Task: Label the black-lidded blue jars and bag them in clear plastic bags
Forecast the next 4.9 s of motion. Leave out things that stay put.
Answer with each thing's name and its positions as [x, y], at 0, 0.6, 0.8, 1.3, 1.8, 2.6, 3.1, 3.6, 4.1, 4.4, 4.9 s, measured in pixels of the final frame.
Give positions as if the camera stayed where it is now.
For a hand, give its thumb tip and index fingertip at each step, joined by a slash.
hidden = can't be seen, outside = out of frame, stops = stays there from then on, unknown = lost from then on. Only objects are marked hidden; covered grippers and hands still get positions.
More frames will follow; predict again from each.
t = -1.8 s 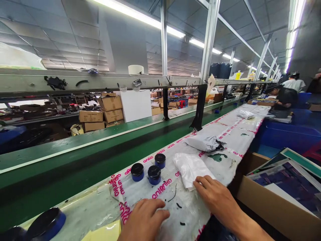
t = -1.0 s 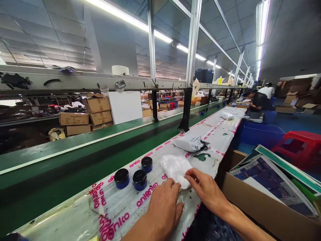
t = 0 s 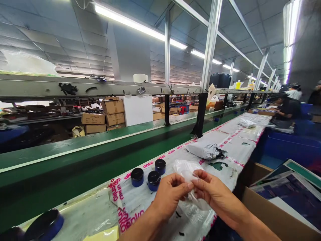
blue jar with black lid: [154, 180] [154, 180] [154, 180] [154, 180] [154, 180] [154, 180] [155, 182] [155, 184] [157, 179] [161, 180] [158, 182]
clear plastic bag: [190, 182] [157, 156] [156, 168] [157, 174] [156, 175] [154, 173] [154, 174] [154, 177] [158, 180] [161, 181] [158, 184]
left hand: [193, 182]/[184, 186] [146, 162]/[148, 163] [144, 169]/[147, 170] [146, 178]/[148, 179] [148, 183]/[147, 186] [145, 178]/[147, 178] [148, 184]/[147, 187] [149, 187]/[147, 190] [147, 174]/[149, 178] [148, 175]/[151, 179] [156, 175]/[154, 181]
right hand: [192, 176]/[192, 175] [166, 157]/[163, 159] [163, 172]/[160, 173] [163, 182]/[162, 183] [169, 184]/[163, 185] [165, 175]/[162, 180] [169, 183]/[162, 181] [166, 187]/[163, 190] [169, 170]/[168, 177] [174, 168]/[170, 168] [162, 185]/[160, 184]

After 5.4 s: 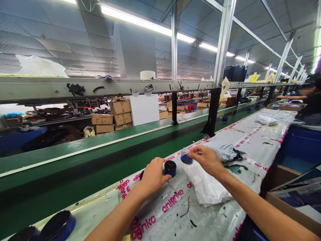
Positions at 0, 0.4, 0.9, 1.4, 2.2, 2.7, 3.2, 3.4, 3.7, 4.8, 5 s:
blue jar with black lid: [186, 158] [179, 161] stops
blue jar with black lid: [170, 168] [170, 168] [170, 168] [170, 168] [170, 168] [170, 168] [170, 168] [170, 168] [170, 168] [170, 168] [167, 178]
clear plastic bag: [187, 156] [179, 160] stops
clear plastic bag: hidden hidden hidden hidden [206, 177] [197, 196] [176, 190] [168, 161] [165, 161] [168, 174] [168, 173]
left hand: [168, 176]/[166, 163] [172, 179]/[168, 168] [159, 180]/[160, 170] [161, 198]/[165, 187] [227, 232]/[217, 206] [209, 204]/[194, 193] [164, 194]/[163, 193] [156, 166]/[160, 159] [156, 162]/[159, 162] [160, 179]/[161, 183] [159, 178]/[162, 183]
right hand: [187, 154]/[188, 156] [184, 155]/[185, 150] [223, 182]/[216, 178] [222, 203]/[213, 202] [221, 179]/[220, 181] [195, 186]/[197, 192] [182, 184]/[187, 188] [180, 162]/[178, 162] [176, 163]/[173, 166] [183, 183]/[178, 186] [180, 182]/[177, 184]

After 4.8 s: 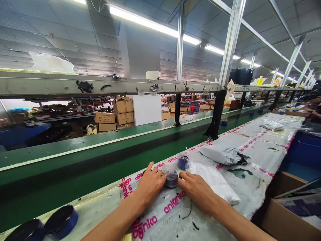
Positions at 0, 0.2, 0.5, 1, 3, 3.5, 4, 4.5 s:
blue jar with black lid: [171, 179] [171, 179] [171, 172] [176, 171] hidden [177, 170] stops
clear plastic bag: [171, 175] [170, 174] [171, 170] [176, 171] hidden [176, 168] stops
clear plastic bag: hidden hidden hidden hidden hidden hidden [225, 168] [199, 183]
left hand: [162, 179]/[163, 183] [161, 178]/[164, 183] [161, 172]/[164, 174] [163, 166]/[166, 168] unknown
right hand: [185, 184]/[181, 187] [183, 183]/[179, 186] [180, 175]/[178, 178] [189, 160]/[185, 158] unknown

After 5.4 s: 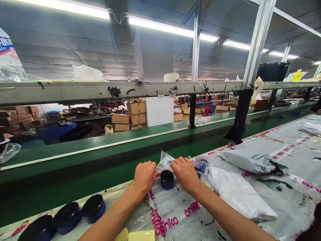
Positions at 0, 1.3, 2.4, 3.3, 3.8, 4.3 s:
blue jar with black lid: [167, 179] [167, 179] [166, 180] [173, 181] [176, 180] [176, 179]
clear plastic bag: [165, 163] [167, 172] [166, 176] [173, 178] [173, 173] [176, 175]
left hand: [154, 169]/[154, 172] [157, 183]/[158, 185] [165, 188]/[162, 181] [165, 167]/[162, 177] [165, 163]/[166, 171] [181, 186]/[178, 170]
right hand: [175, 168]/[173, 170] [176, 184]/[175, 188] [174, 189]/[172, 185] [182, 162]/[176, 162] [177, 181]/[172, 178] [194, 171]/[188, 156]

